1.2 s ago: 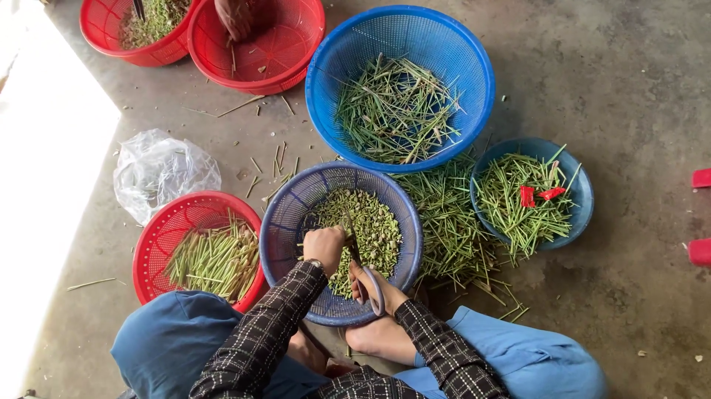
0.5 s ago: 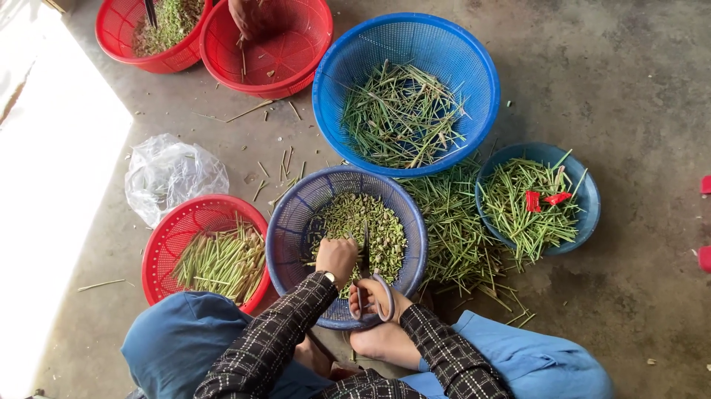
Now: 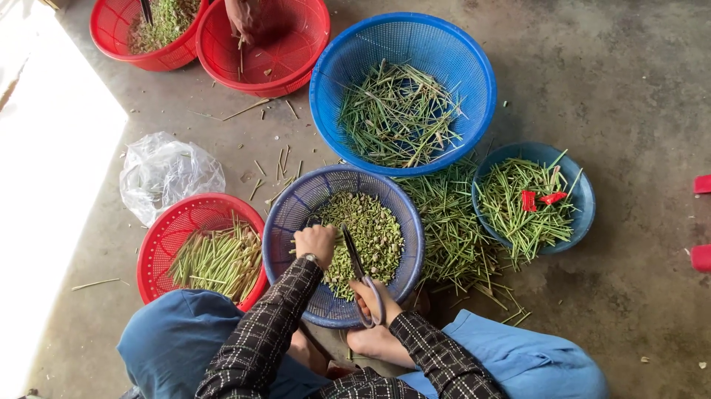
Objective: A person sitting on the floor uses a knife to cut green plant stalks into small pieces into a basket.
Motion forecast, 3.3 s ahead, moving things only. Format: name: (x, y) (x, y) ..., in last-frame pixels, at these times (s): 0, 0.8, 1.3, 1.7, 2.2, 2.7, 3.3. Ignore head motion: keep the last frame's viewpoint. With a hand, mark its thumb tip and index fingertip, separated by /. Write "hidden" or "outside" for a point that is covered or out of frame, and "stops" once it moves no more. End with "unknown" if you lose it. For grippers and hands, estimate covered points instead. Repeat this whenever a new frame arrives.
scissors with gray-purple handles: (359, 275) (357, 269) (361, 272) (356, 282) (377, 252) (385, 251) (378, 261)
small bunch of green stalks: (333, 234) (347, 233) (351, 246) (339, 240) (364, 271) (364, 274) (330, 224)
left hand: (328, 237)/(327, 240) (338, 238)/(337, 238) (344, 251)/(342, 250) (336, 248)/(335, 253) (374, 275)/(370, 252) (366, 295)/(358, 296) (334, 245)/(329, 245)
right hand: (351, 279)/(358, 298) (345, 278)/(345, 290) (349, 283)/(341, 293) (350, 298)/(354, 305) (360, 256)/(374, 262) (369, 258)/(377, 259) (367, 261)/(374, 273)

